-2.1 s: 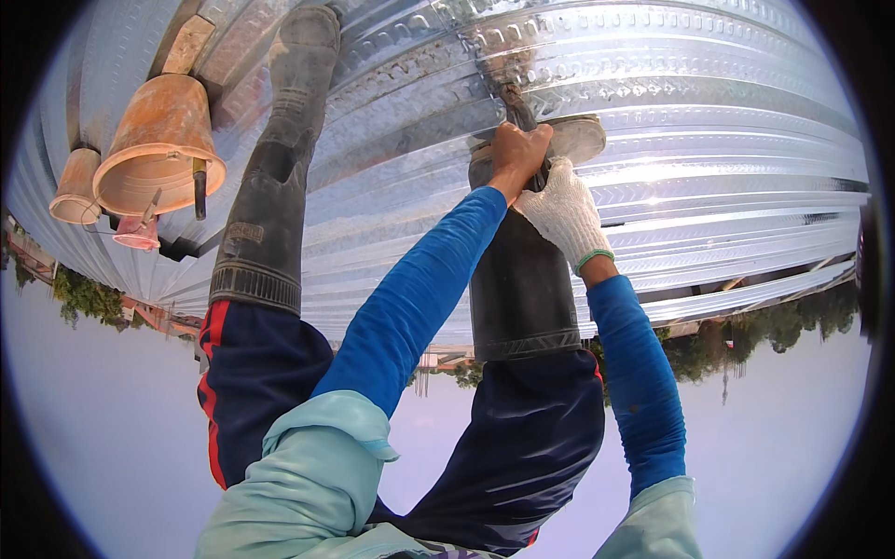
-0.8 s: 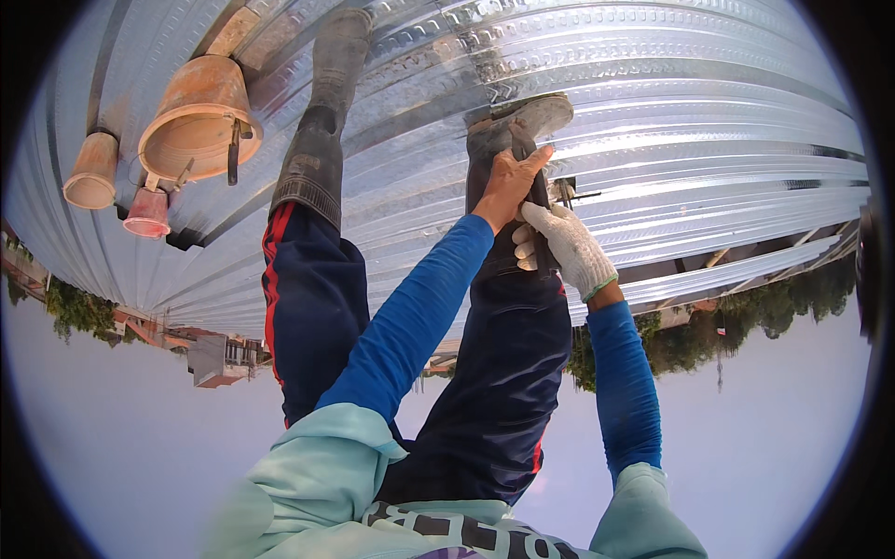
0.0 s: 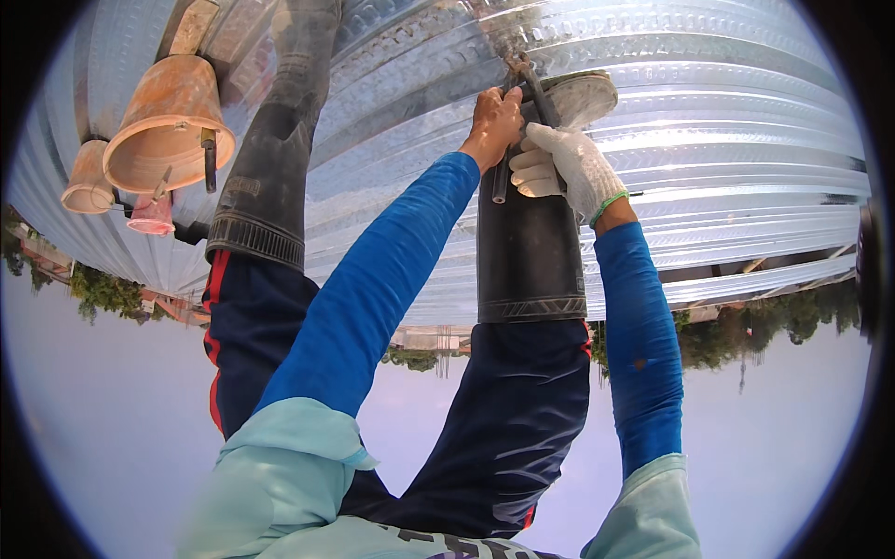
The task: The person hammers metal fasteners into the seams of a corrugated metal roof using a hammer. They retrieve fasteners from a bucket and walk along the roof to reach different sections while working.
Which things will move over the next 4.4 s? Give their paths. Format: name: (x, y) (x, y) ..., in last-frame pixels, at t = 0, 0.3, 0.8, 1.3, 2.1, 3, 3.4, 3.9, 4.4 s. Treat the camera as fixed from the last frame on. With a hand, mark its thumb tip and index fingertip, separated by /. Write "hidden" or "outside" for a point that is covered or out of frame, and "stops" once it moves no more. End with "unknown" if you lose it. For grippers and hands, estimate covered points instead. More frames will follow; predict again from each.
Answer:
long dark metal pincers: (526, 108) (529, 105) (526, 103) (518, 103) (526, 107) (514, 89) (520, 92) stops
green tin snips with dark handles: (210, 151) (210, 151) (210, 151) (210, 151) (210, 151) (210, 151) (213, 128) (223, 117) (230, 124)
left hand: (520, 88)/(520, 104) (515, 82)/(515, 99) (532, 69)/(520, 81) (535, 77)/(526, 85) (525, 116)/(527, 112) (442, 85)/(427, 80) (212, 170)/(199, 170) (243, 114)/(245, 124) (266, 142)/(211, 130)
right hand: (532, 128)/(521, 147) (526, 126)/(516, 131) (536, 103)/(519, 104) (498, 130)/(502, 135) (502, 137)/(509, 140) (515, 98)/(505, 117) (516, 112)/(510, 124) (522, 109)/(510, 120) (525, 104)/(513, 120)

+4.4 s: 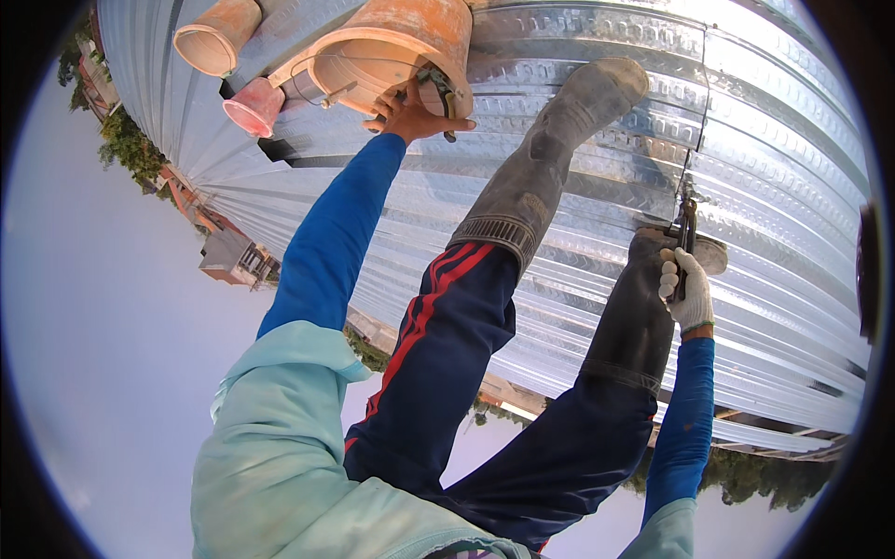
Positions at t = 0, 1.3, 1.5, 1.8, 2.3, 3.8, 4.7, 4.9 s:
long dark metal pincers: (687, 239) (690, 244) (698, 248) (703, 246) (700, 244) (665, 231) (673, 241) (695, 250)
green tin snips with dark handles: (438, 89) (645, 205) (656, 188) (657, 176) (641, 206) (633, 183) (636, 181) (645, 180)
left hand: (469, 133)/(409, 79) (607, 203)/(649, 185) (629, 178)/(664, 170) (636, 154)/(670, 157) (609, 231)/(625, 197) (601, 181)/(617, 173) (607, 174)/(628, 166) (612, 168)/(642, 159)
right hand: (683, 250)/(668, 253) (686, 245)/(677, 254) (695, 249)/(680, 259) (704, 248)/(689, 261) (700, 249)/(687, 261) (646, 231)/(638, 229) (662, 246)/(652, 244) (690, 258)/(679, 260)

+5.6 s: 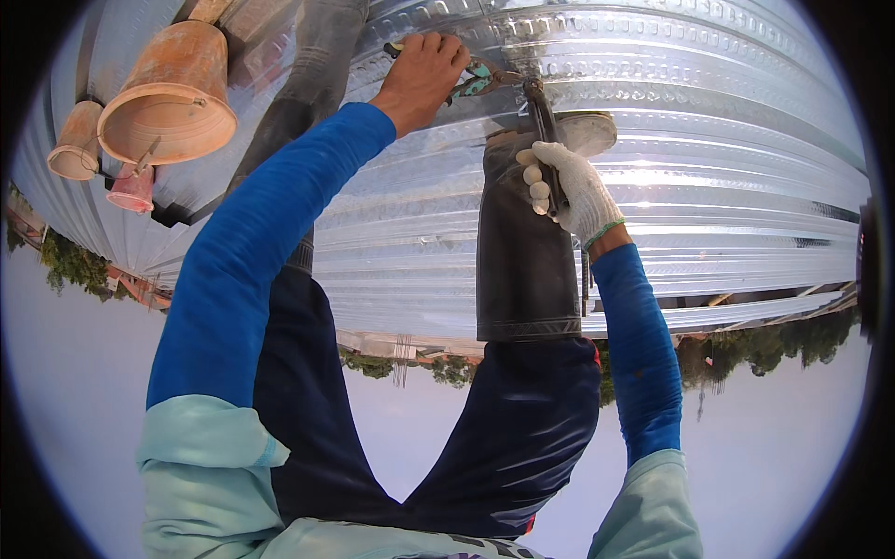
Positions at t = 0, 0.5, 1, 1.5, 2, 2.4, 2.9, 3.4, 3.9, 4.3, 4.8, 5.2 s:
long dark metal pincers: (543, 129) (545, 124) (551, 130) (547, 123) (556, 121) (534, 116) (548, 106) (555, 116) (559, 132) (561, 125) (547, 129) (550, 137)
green tin snips with dark handles: (475, 80) (530, 67) (521, 71) (506, 69) (509, 76) (510, 75) (515, 71) (517, 71) (510, 74) stops
left hand: (424, 80)/(462, 48) (489, 66)/(527, 58) (475, 67)/(507, 41) (477, 82)/(483, 52) (484, 84)/(480, 70) (473, 89)/(476, 65) (480, 91)/(483, 67) (481, 86)/(485, 57) (472, 90)/(489, 52) (474, 89)/(480, 55) (486, 87)/(482, 54) (483, 71)/(481, 55)
right hand: (540, 146)/(528, 160) (533, 169)/(546, 164) (548, 166)/(557, 165) (550, 173)/(564, 172) (558, 159)/(580, 171) (519, 158)/(540, 166) (562, 163)/(565, 161) (562, 165)/(577, 175) (564, 176)/(579, 170) (575, 175)/(584, 167) (536, 163)/(557, 174) (552, 156)/(549, 163)

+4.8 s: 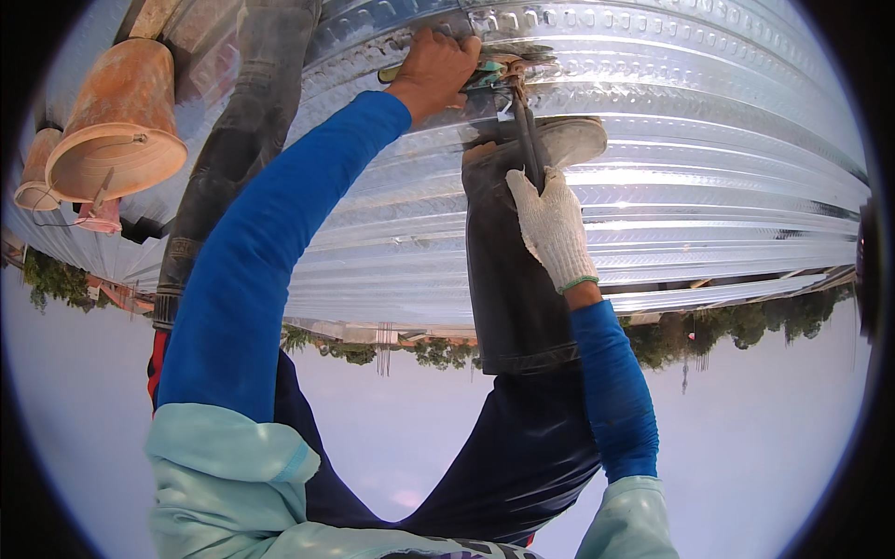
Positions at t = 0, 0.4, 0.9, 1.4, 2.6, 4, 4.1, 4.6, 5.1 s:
long dark metal pincers: (529, 136) (534, 149) (527, 151) (523, 152) (555, 116) (549, 93) (551, 113) (538, 230) (497, 177)
green tin snips with dark handles: (485, 73) (479, 72) (536, 42) (554, 44) (134, 233) (156, 136) stops
left hand: (459, 85)/(455, 49) (456, 70)/(454, 52) (531, 37)/(540, 17) (515, 65)/(540, 18) (148, 269)/(140, 259) (268, 301)/(257, 286) (250, 305)/(239, 285) (456, 316)/(451, 288) (498, 188)/(501, 197)
right hand: (517, 175)/(539, 183) (536, 172)/(532, 178) (513, 177)/(511, 178) (508, 176)/(504, 178) (568, 150)/(577, 165) (544, 126)/(558, 133) (545, 139)/(560, 150) (523, 255)/(526, 267) (505, 211)/(484, 217)

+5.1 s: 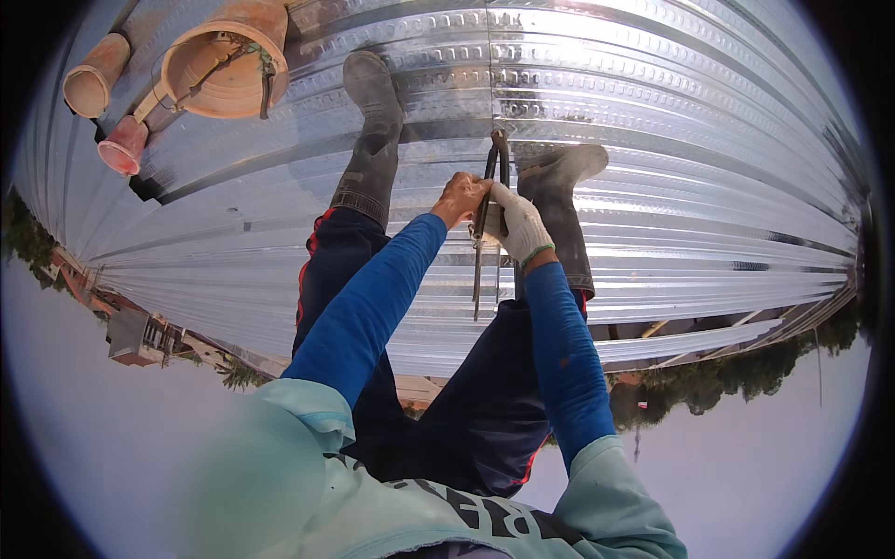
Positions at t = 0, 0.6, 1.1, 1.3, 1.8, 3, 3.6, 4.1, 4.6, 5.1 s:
long dark metal pincers: (495, 170) (512, 153) (510, 154) (512, 153) (513, 155) (504, 158) (518, 149) stops
left hand: (493, 181)/(492, 193) (505, 163)/(494, 177) (501, 160)/(490, 170) (506, 157)/(496, 168) (529, 146)/(517, 151) (522, 145)/(506, 154) (541, 143)/(518, 154) (530, 148)/(512, 161) stops
right hand: (501, 184)/(485, 192) (520, 190)/(514, 170) (525, 160)/(507, 172) (522, 159)/(508, 171) (512, 163)/(508, 167) (501, 173)/(494, 185) (529, 173)/(522, 180) (520, 180)/(514, 186) (514, 179)/(507, 188) (506, 195)/(525, 191)

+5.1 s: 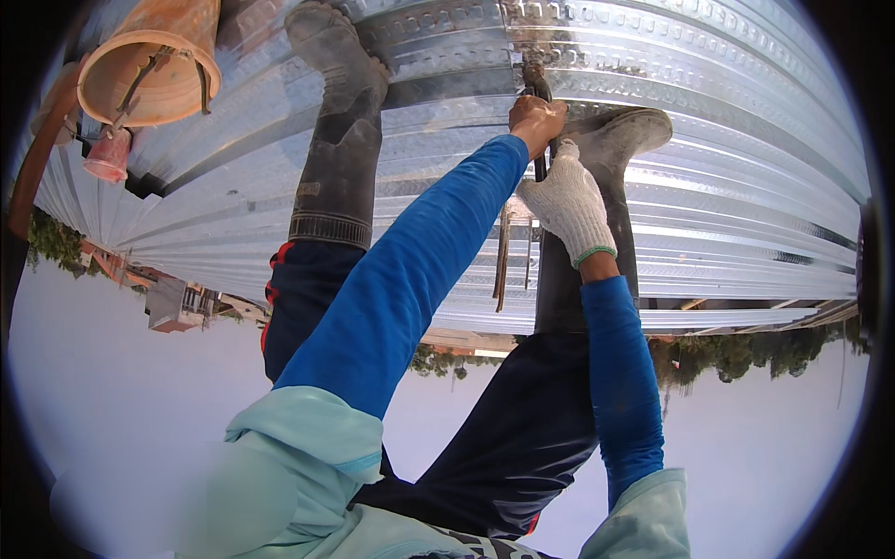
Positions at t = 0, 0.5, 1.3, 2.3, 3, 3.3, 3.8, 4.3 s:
long dark metal pincers: (541, 112) (564, 106) (585, 100) (636, 96) (633, 93) (574, 117) (543, 104) (542, 107)
left hand: (559, 106)/(542, 116) (585, 115)/(572, 134) (575, 117)/(557, 130) (632, 87)/(625, 112) (620, 71)/(633, 100) (581, 99)/(586, 106) (560, 124)/(534, 113) (549, 124)/(526, 115)
right hand: (528, 174)/(555, 166) (593, 155)/(599, 136) (619, 135)/(624, 126) (652, 99)/(645, 81) (647, 97)/(644, 83) (584, 163)/(596, 152) (521, 176)/(517, 171) (518, 167)/(516, 172)

